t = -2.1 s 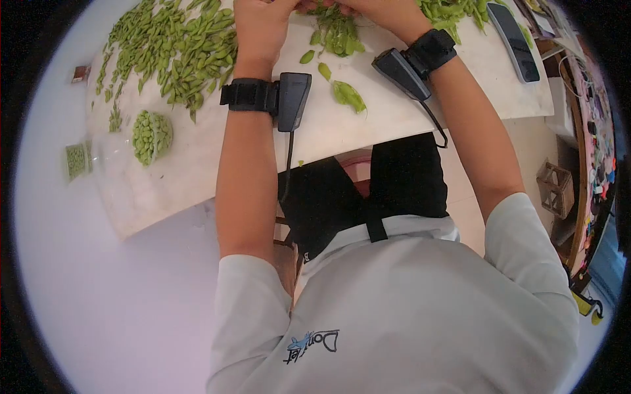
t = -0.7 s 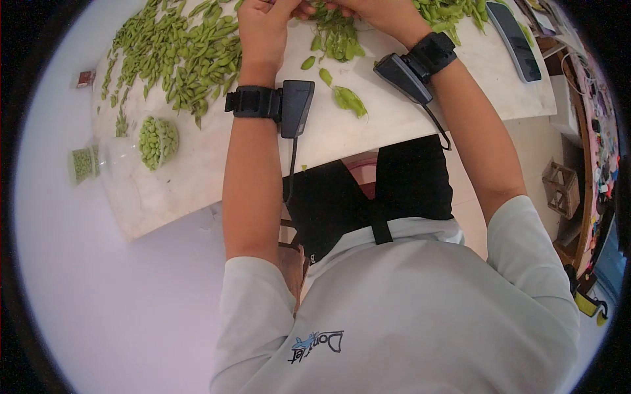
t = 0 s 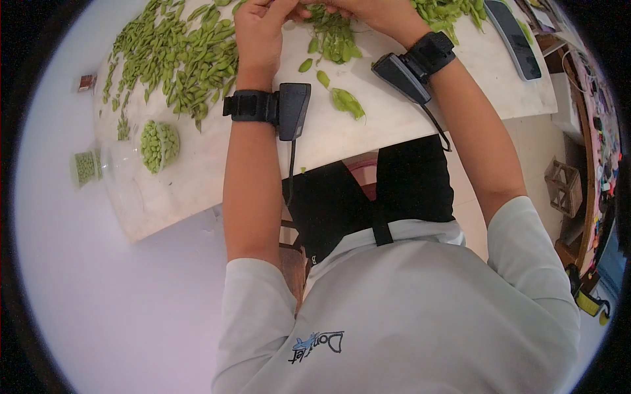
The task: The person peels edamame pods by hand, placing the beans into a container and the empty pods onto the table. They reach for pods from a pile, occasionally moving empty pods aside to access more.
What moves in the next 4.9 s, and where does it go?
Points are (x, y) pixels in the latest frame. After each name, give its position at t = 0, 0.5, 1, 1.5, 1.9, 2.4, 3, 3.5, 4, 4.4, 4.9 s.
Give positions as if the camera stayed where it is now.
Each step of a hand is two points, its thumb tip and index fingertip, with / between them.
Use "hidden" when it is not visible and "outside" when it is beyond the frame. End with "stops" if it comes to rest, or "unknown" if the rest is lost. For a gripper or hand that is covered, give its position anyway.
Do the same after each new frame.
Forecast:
short green edamame pod: hidden hidden hidden hidden hidden (344, 75) (344, 75) (352, 89) outside outside outside
left hand: outside outside outside outside outside outside outside (342, 92)/(342, 77) outside outside (291, 4)/outside
right hand: outside outside outside outside/(323, 1) outside outside outside outside outside outside outside

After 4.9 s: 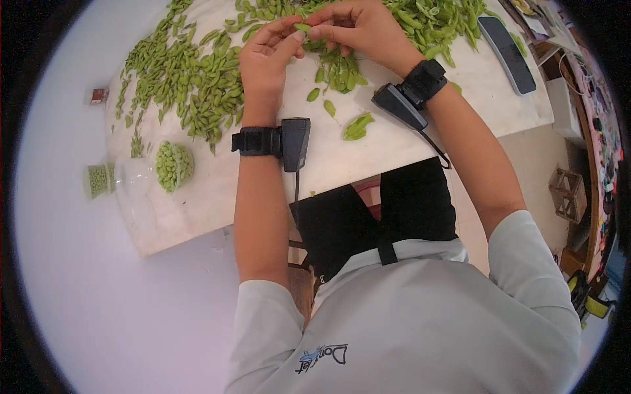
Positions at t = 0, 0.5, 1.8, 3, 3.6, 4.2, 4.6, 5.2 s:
short green edamame pod: (303, 28) (303, 29) (313, 28) (186, 90) hidden hidden hidden hidden
small green edamame pod: hidden hidden hidden hidden hidden (210, 48) (302, 16) hidden
left hand: (298, 36)/(297, 20) (298, 37)/(300, 24) (307, 40)/(303, 32) (178, 85)/(198, 84) (176, 100)/(166, 85) (225, 45)/(219, 43) (293, 25)/(288, 13) (227, 18)/(229, 13)
right hand: (315, 26)/(312, 27) (313, 28)/(313, 29) (318, 21)/(327, 35) outside (339, 1)/outside (337, 1)/outside (321, 15)/(310, 9) outside/(329, 2)

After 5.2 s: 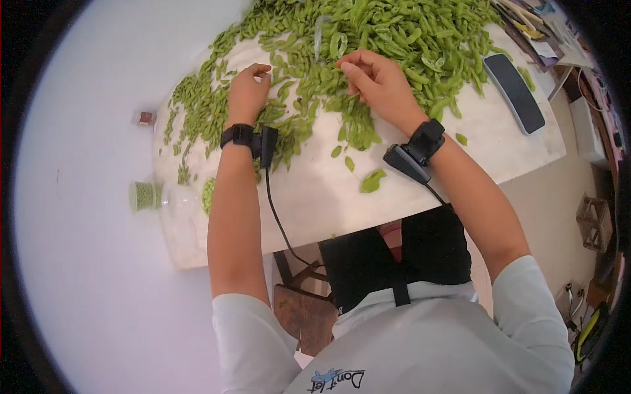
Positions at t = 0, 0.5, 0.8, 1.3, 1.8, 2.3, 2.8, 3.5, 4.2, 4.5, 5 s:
green edamame pod: hidden hidden (285, 43) (334, 64) (334, 73) (324, 77) (325, 78) (321, 81) (327, 83) stops
left hand: (263, 75)/(265, 69) (280, 50)/(281, 38) (285, 46)/(284, 41) (328, 72)/(325, 58) (330, 84)/(330, 76) (279, 76)/(268, 67) (314, 77)/(322, 71) (299, 70)/(312, 74) (319, 84)/(324, 76) (321, 88)/(323, 82) (326, 85)/(323, 89)
right hand: (345, 68)/(343, 70) (344, 71)/(339, 71) (344, 71)/(339, 71) (343, 69)/(343, 62) (345, 69)/(342, 73) (336, 82)/(331, 74) (336, 83)/(332, 75) (333, 86)/(329, 79) (338, 81)/(333, 79) stops

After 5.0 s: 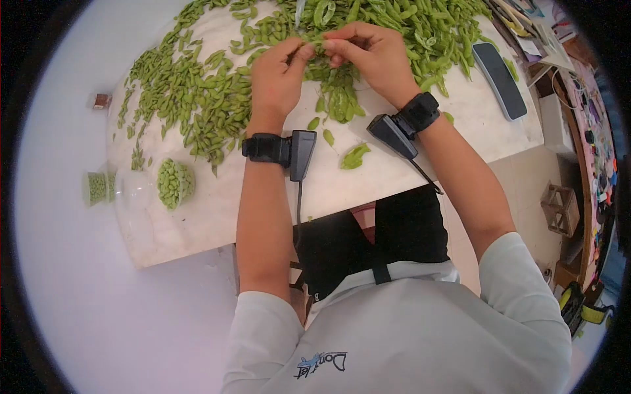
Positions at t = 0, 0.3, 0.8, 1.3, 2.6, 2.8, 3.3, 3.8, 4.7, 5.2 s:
green edamame pod: (317, 46) (322, 38) (323, 45) (332, 37) (314, 59) (313, 65) (314, 68) (319, 40) stops
left hand: (311, 49)/(306, 54) (313, 45)/(313, 46) (319, 54)/(311, 52) (335, 56)/(329, 60) (301, 45)/(308, 54) (304, 49)/(310, 58) (305, 45)/(312, 55) (303, 40)/(308, 31) (309, 49)/(313, 39) (310, 48)/(315, 40)
right hand: (331, 45)/(327, 42) (338, 30)/(330, 39) (328, 41)/(334, 64) (346, 23)/(341, 35) (323, 60)/(317, 78) (321, 65)/(322, 84) (320, 75)/(318, 83) (328, 47)/(324, 52) (325, 49)/(324, 58) (325, 48)/(322, 57)

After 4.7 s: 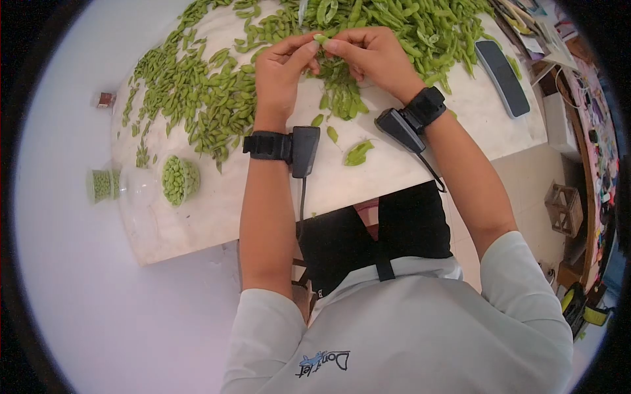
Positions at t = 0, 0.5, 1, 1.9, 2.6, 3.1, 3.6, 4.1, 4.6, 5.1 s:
left hand: (312, 47)/(316, 37) (314, 46)/(318, 38) (308, 43)/(315, 40) (307, 48)/(309, 47) (320, 46)/(329, 40) stops
right hand: (328, 47)/(327, 55) (328, 45)/(326, 55) (333, 38)/(338, 62) (330, 44)/(336, 66) (337, 33)/(341, 62) (337, 34)/(340, 63) (336, 33)/(340, 61) (336, 34)/(339, 61) (333, 35)/(335, 62) (337, 32)/(333, 59)

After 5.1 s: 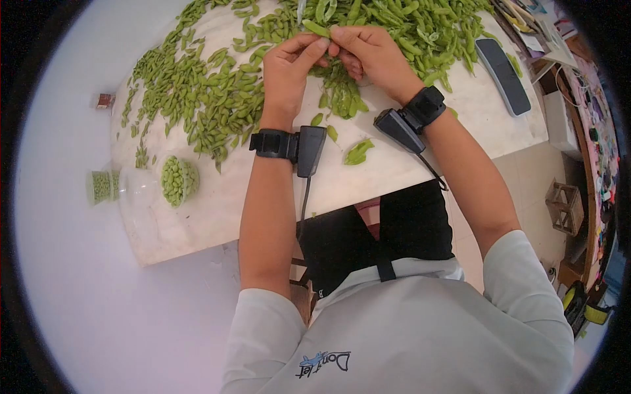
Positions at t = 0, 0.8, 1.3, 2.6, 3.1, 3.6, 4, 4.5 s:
green edamame pod: (317, 29) (315, 32) (314, 34) (321, 38) (327, 41) (328, 45) (331, 36) (326, 35)
left hand: (323, 44)/(328, 42) (320, 46)/(322, 48) (320, 48)/(323, 52) (317, 38)/(321, 30) (322, 45)/(325, 43) (315, 42)/(323, 46) (323, 42)/(328, 40) (313, 36)/(314, 31)
right hand: (336, 31)/(332, 57) (329, 40)/(330, 63) (330, 43)/(335, 67) (331, 42)/(332, 67) (332, 44)/(341, 69) (336, 44)/(346, 68) (339, 35)/(342, 61) (335, 34)/(346, 57)

